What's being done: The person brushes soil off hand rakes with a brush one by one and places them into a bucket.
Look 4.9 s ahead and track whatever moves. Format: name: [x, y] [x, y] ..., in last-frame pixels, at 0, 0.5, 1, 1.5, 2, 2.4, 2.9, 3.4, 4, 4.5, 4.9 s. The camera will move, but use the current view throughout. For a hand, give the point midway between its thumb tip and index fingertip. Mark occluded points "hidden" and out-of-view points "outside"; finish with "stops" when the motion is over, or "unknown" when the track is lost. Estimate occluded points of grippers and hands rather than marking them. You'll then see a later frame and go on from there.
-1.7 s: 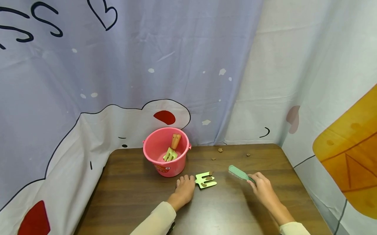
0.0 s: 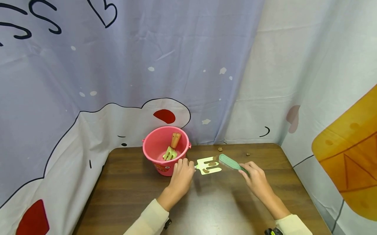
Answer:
mint green scrub brush: [233, 164] [223, 162] [217, 165] [222, 163] [225, 162] [230, 161] [221, 165] [218, 167] [224, 164] [230, 162] [229, 163]
right hand: [238, 167] [228, 166] [222, 166] [227, 165] [231, 164] [234, 163] [226, 167] [224, 168] [229, 166] [235, 164] [234, 166]

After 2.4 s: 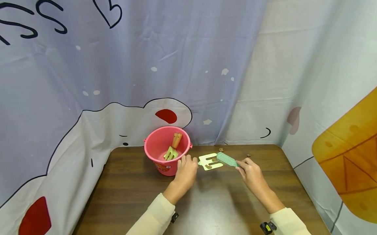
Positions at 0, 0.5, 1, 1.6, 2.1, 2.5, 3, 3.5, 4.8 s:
mint green scrub brush: [231, 161] [222, 165] [219, 167] [224, 164] [231, 162] [230, 163] [218, 168] [221, 167] [221, 165]
right hand: [235, 163] [227, 167] [225, 168] [230, 166] [235, 165] [235, 166] [223, 169] [225, 168] [227, 167]

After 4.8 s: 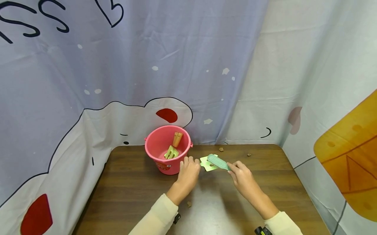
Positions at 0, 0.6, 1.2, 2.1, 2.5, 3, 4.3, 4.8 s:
mint green scrub brush: [221, 164] [223, 166] [232, 163] [238, 161] [238, 160] [224, 162] [237, 161] [228, 163]
right hand: [227, 166] [228, 168] [236, 165] [242, 165] [242, 164] [230, 165] [241, 165] [234, 166]

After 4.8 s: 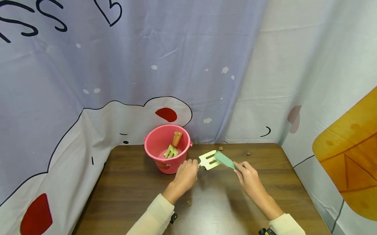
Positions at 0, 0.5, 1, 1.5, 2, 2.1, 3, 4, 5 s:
light green hand rake with wooden handle: [203, 163] [204, 165] [203, 165] [195, 158] [176, 150] [174, 149] [159, 143] [168, 152] [172, 150]
mint green scrub brush: [228, 162] [219, 165] [229, 163] [240, 165] [244, 167] [245, 167] [245, 169] stops
left hand: [196, 167] [197, 170] [195, 170] [188, 163] [170, 156] [166, 155] [155, 147] [163, 145] [170, 138]
right hand: [233, 165] [224, 168] [234, 165] [245, 169] [249, 170] [249, 170] [250, 172] [249, 173] [249, 175]

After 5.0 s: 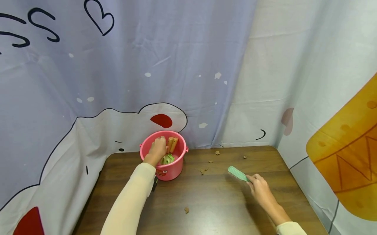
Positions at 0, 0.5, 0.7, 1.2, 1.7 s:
mint green scrub brush: [240, 175] [242, 175] [242, 174] [242, 180] [240, 185]
left hand: [166, 144] [166, 142] [167, 143] [173, 149] [176, 166]
right hand: [246, 178] [246, 177] [246, 177] [246, 185] [245, 191]

